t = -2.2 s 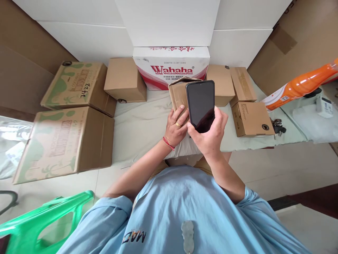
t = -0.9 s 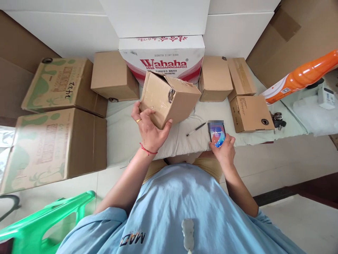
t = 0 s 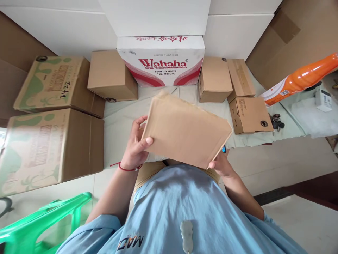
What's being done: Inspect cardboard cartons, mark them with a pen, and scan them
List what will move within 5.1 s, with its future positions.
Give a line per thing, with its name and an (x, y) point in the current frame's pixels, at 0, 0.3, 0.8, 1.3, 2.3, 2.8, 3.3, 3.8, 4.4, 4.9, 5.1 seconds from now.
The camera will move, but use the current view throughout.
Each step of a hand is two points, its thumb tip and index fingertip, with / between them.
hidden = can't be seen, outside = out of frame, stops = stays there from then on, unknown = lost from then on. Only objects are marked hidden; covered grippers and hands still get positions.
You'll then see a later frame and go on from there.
plain brown carton: (186, 131) (209, 120) (258, 71) (254, 67) stops
plain brown carton: (111, 75) (111, 75) (111, 75) (111, 75) (114, 75) (112, 102) (159, 137) (162, 150) (164, 130) (159, 128) (158, 126)
left hand: (151, 137)/(148, 119) (155, 130)/(156, 113) (151, 144)/(149, 139) (161, 141)/(159, 143) (131, 79)/(108, 80) (139, 123)/(102, 102) (145, 162)/(138, 147) (148, 173)/(152, 169) (151, 146)/(151, 142) (138, 128)/(134, 113) (141, 126)/(136, 111)
right hand: (209, 162)/(203, 134) (228, 143)/(221, 131) (273, 82)/(258, 85) (268, 131)/(268, 135) (262, 142)/(266, 145) (264, 146)/(265, 146) (181, 155)/(180, 144) (191, 153)/(189, 148) (195, 141)/(195, 139) (184, 141)/(186, 137) (180, 148)/(181, 138)

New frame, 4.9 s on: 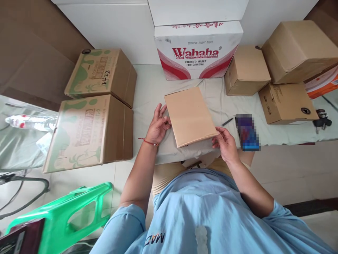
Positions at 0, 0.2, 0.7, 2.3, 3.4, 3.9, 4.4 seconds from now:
plain brown carton: (190, 117) (188, 116) (192, 123) (189, 120) (187, 120) (191, 120) (193, 128)
left hand: (167, 117)/(162, 103) (169, 116)/(164, 102) (163, 132)/(156, 122) (159, 146)/(149, 135) (160, 145)/(163, 144) (140, 142)/(149, 142) (133, 145)/(146, 141)
right hand: (215, 133)/(214, 130) (210, 139)/(209, 131) unknown

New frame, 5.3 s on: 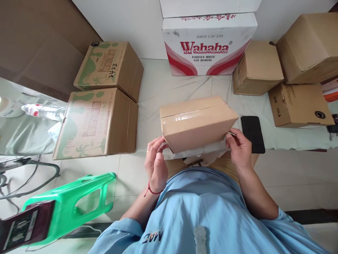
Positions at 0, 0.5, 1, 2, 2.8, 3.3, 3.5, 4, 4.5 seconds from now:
plain brown carton: (197, 124) (191, 133) (194, 133) (196, 133) (191, 142) (214, 133) (216, 139) (202, 130) (203, 133)
black and clear pen: (235, 122) (235, 122) (235, 122) (235, 122) (235, 122) (233, 121) (232, 121) (231, 120) (236, 100)
left hand: (157, 153)/(164, 140) (130, 145)/(143, 135) (150, 144)/(161, 140) unknown
right hand: (227, 134)/(225, 130) (226, 148)/(226, 127) (225, 141)/(222, 135) (236, 128)/(225, 134) (228, 149)/(220, 131) (239, 120)/(230, 111) (231, 124)/(231, 123) (236, 122)/(235, 120) (210, 107)/(211, 97)

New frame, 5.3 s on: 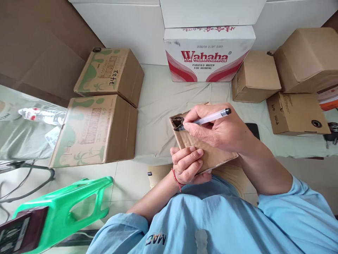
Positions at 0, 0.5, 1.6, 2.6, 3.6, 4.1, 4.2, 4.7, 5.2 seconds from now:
black smartphone: (253, 131) (253, 131) (253, 131) (253, 131) (247, 136) (216, 132) (216, 133) (219, 130) (219, 130)
plain brown carton: (203, 143) (205, 143) (205, 142) (161, 142) (163, 133) (165, 132) (166, 132) (170, 140) (271, 125)
black and clear pen: (206, 119) (213, 113) (213, 116) (212, 128) stops
left hand: (209, 169)/(200, 164) (208, 170)/(201, 161) (207, 170)/(204, 166) (129, 170)/(137, 156) (145, 148)/(138, 153) (142, 152)/(141, 155) (138, 155)/(143, 155) (140, 156)/(143, 155) (256, 141)/(250, 124)
right hand: (187, 125)/(190, 131) (189, 117)/(191, 124) (188, 124)/(194, 130) (200, 131)/(199, 120) (239, 144)/(255, 134) (214, 140)/(223, 126) (210, 133)/(215, 121) (207, 154)/(206, 125) (278, 160)/(296, 153)

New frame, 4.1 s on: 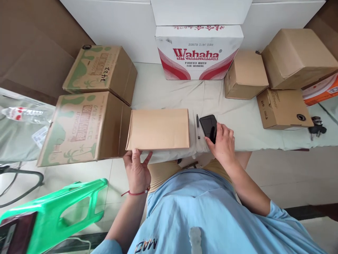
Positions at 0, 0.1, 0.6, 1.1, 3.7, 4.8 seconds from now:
black smartphone: (209, 128) (209, 128) (211, 125) (211, 125) (213, 134) (258, 125)
plain brown carton: (159, 129) (160, 130) (166, 137) (266, 120) (246, 107) (246, 107)
green-printed coconut carton: (84, 128) (84, 128) (84, 128) hidden hidden (169, 127)
left hand: (135, 149)/(135, 152) (132, 151)/(137, 153) (133, 151)/(136, 151) (246, 134)/(240, 118) unknown
right hand: (207, 135)/(216, 123) (203, 129)/(208, 117) (199, 147)/(198, 120) (267, 152)/(283, 144) (208, 148)/(225, 131) (240, 148)/(275, 126)

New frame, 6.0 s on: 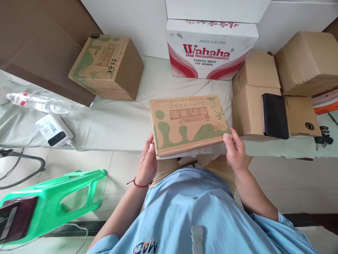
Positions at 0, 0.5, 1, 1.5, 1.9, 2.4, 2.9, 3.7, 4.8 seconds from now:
green-printed coconut carton: (190, 125) (196, 119) (188, 128) (189, 126) (188, 131) (186, 136) (201, 135) (197, 148) (179, 139)
right hand: (224, 134)/(220, 125) (242, 130)/(231, 130) (230, 141)/(222, 132) (228, 160)/(237, 140) (229, 167)/(235, 158) (234, 151)/(225, 133) (236, 147)/(234, 138) (243, 147)/(232, 141) (218, 158)/(213, 147)

